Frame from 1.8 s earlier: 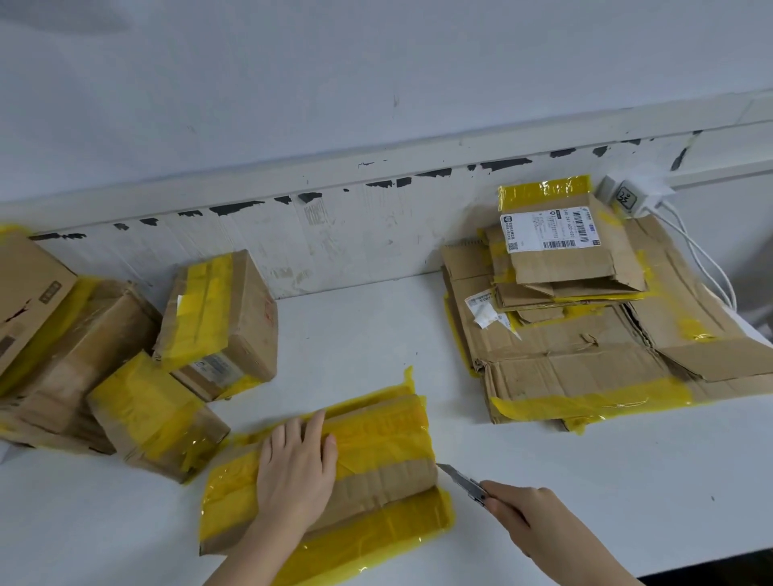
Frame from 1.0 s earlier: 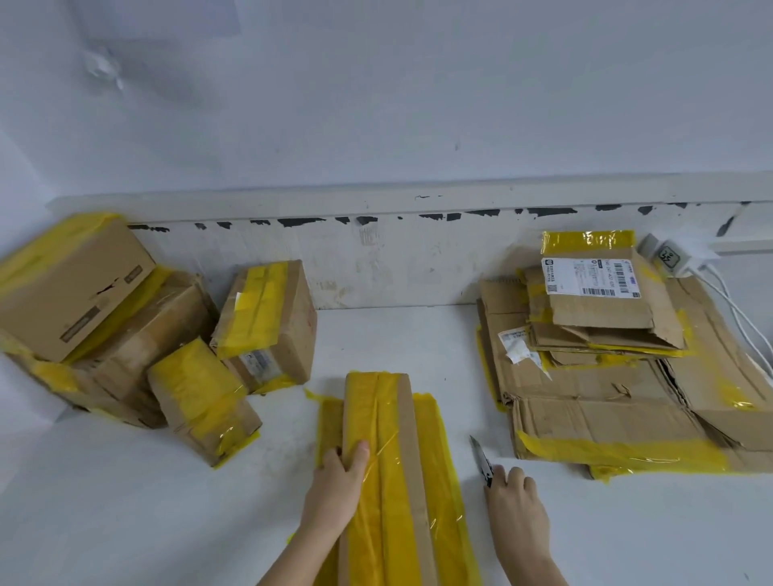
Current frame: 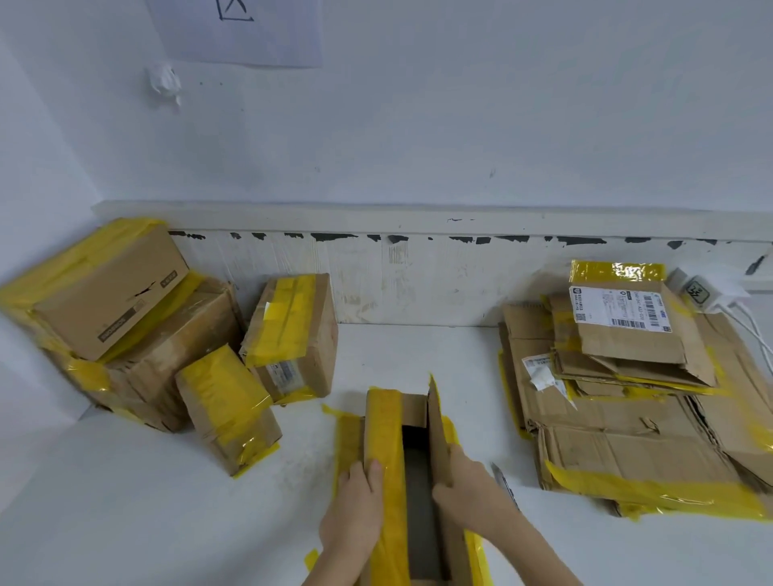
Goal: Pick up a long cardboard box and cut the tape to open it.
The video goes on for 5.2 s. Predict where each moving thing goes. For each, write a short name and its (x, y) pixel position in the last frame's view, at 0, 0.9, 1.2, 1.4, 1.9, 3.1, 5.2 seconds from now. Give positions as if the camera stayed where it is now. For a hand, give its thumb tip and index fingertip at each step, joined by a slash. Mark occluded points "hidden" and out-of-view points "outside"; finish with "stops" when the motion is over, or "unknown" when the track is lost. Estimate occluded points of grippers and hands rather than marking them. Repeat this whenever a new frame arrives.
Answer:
long cardboard box with yellow tape: (405, 489) (402, 499) (402, 483) (395, 481) (390, 442) (532, 371) (591, 319)
left hand: (370, 448)/(370, 461) (342, 504)/(354, 454) (383, 551)/(384, 520) (384, 548)/(396, 546) (254, 480)/(248, 485) (433, 322)/(418, 297) unknown
right hand: (442, 476)/(437, 462) (441, 497)/(470, 423) (412, 456)/(408, 389) (398, 400)/(411, 398) (463, 341)/(505, 359) (639, 350)/(681, 304) unknown

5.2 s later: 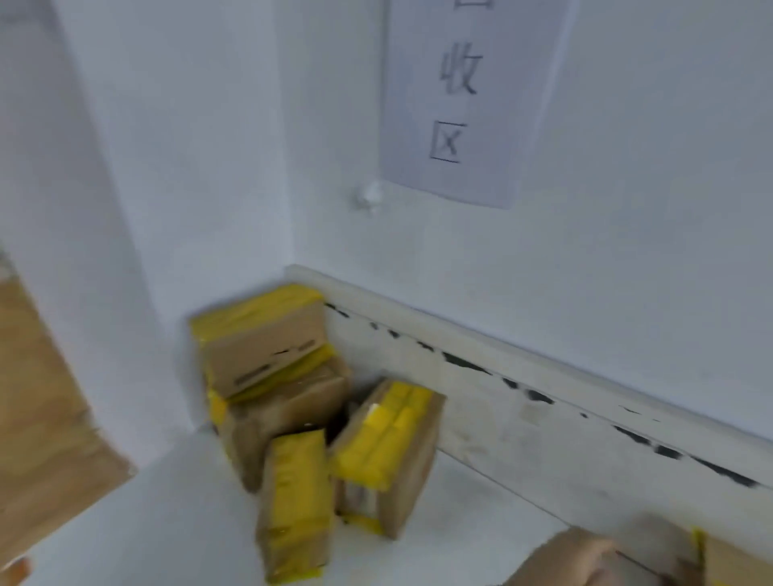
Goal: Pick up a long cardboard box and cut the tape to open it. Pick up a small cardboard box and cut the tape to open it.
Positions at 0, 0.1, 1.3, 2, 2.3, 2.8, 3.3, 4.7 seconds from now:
small cardboard box with yellow tape: (296, 505) (296, 505) hidden outside outside outside outside outside

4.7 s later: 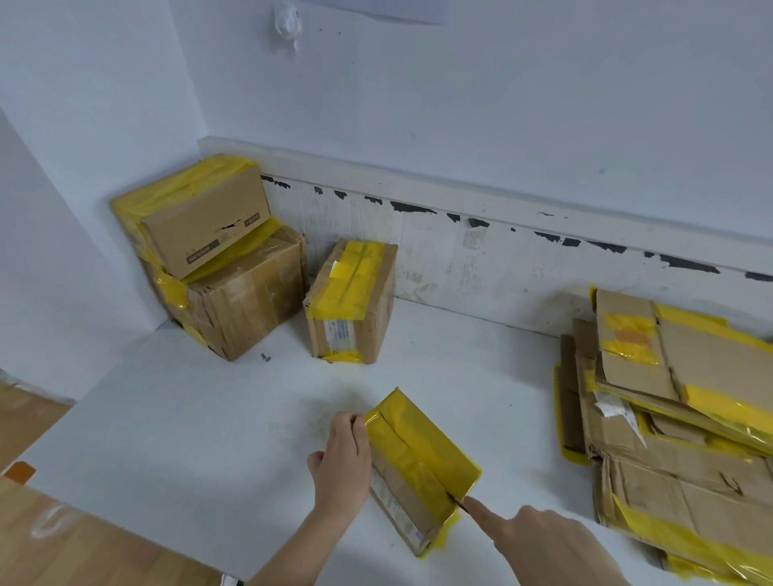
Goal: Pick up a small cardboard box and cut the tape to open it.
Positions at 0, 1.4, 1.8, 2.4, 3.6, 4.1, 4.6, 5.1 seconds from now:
utility knife: (459, 503) (445, 444) (443, 471) (494, 488) (459, 434) (444, 446) (458, 492) (453, 463)
small cardboard box with yellow tape: (418, 471) (377, 447) (378, 451) (379, 452) (384, 439) (389, 437) (388, 439) (336, 428)
left hand: (354, 417)/(363, 426) (361, 409)/(369, 404) (360, 408)/(366, 408) (358, 393)/(351, 379) (375, 420)/(368, 405) (376, 418)/(365, 405) (378, 420)/(366, 410) (292, 397)/(295, 380)
right hand: (489, 576)/(432, 497) (457, 446)/(441, 423) (450, 471)/(438, 439) (488, 507)/(482, 473) (467, 433)/(454, 412) (458, 446)/(451, 416) (473, 493)/(458, 458) (430, 453)/(440, 468)

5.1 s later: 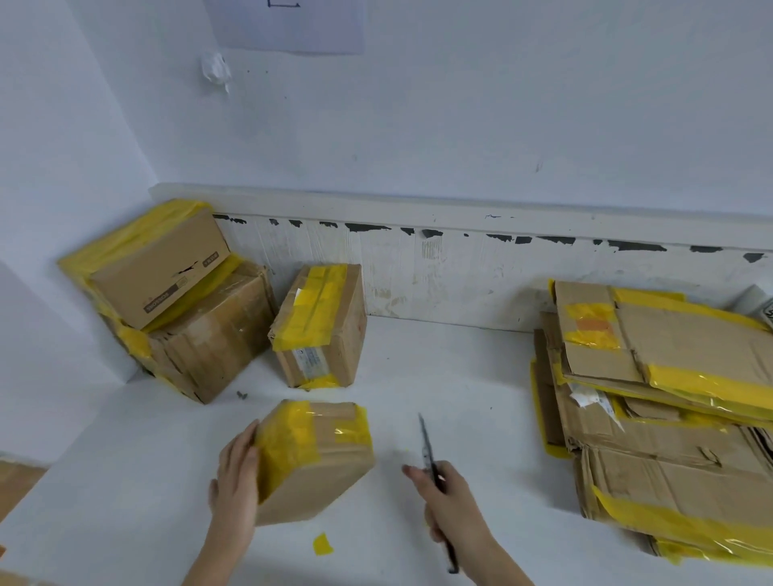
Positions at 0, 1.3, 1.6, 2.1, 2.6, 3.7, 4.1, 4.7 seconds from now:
utility knife: (435, 477) (353, 416) (327, 409) (355, 436) (408, 510) (450, 421) (461, 452) (476, 462)
small cardboard box with yellow tape: (310, 459) (393, 480) (381, 482) (383, 474) (399, 479) (394, 465) (394, 467) (409, 469)
left hand: (260, 434)/(265, 416) (343, 419)/(352, 415) (337, 413)/(345, 429) (338, 412)/(344, 432) (336, 413)/(342, 432) (374, 443)/(374, 427) (377, 442)/(375, 421) (388, 452)/(368, 435)
right hand: (407, 470)/(419, 485) (408, 408)/(377, 372) (396, 422)/(377, 389) (407, 472)/(398, 434) (447, 492)/(445, 548) (460, 432)/(451, 410) (468, 493)/(456, 449) (499, 545)/(489, 485)

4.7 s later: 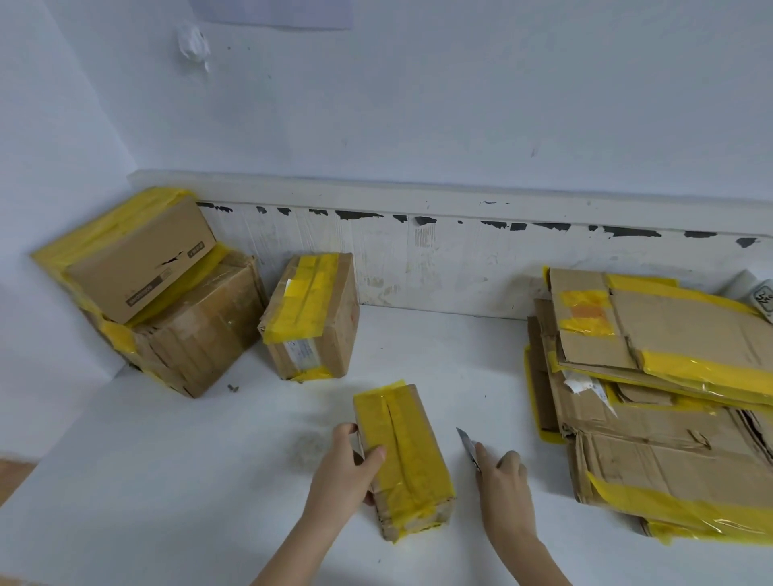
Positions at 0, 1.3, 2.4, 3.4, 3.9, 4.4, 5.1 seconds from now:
utility knife: (472, 452) (483, 541) stops
small cardboard box with yellow tape: (405, 459) (412, 460) (400, 469) (398, 464) (383, 457) (370, 443) (377, 450)
left hand: (383, 443)/(362, 426) (381, 443)/(356, 411) (400, 467)/(406, 487) (393, 546)/(364, 553) (389, 511)/(377, 470) (301, 432)/(342, 448) (372, 442)/(352, 444)
right hand: (494, 529)/(484, 471) (440, 436)/(451, 397) (442, 490)/(428, 530) (404, 426)/(387, 375) (412, 366)/(404, 352) (376, 467)/(374, 393) (378, 427)/(356, 367)

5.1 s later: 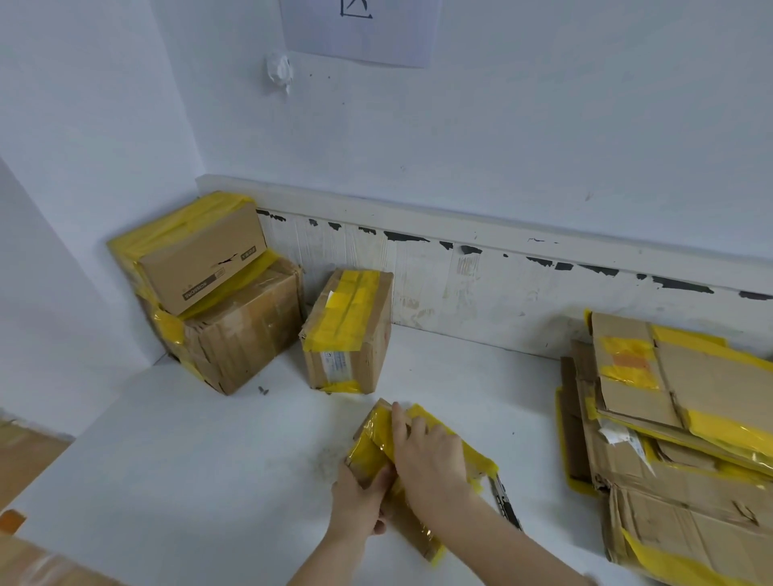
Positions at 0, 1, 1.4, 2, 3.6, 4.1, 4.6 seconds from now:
small cardboard box with yellow tape: (405, 474) (425, 474) (438, 478) (445, 478) (680, 388) (670, 383) (663, 364)
left hand: (399, 464)/(377, 464) (382, 478)/(363, 433) (429, 441)/(405, 377) (371, 392)/(388, 402) (652, 365)/(657, 366) (648, 404)/(661, 356) (343, 300)/(338, 278)
right hand: (408, 451)/(393, 386) (443, 426)/(453, 376) (472, 492)/(465, 486) (493, 506)/(514, 505) (690, 365)/(709, 353) (671, 365)/(672, 355) (561, 332)/(552, 305)

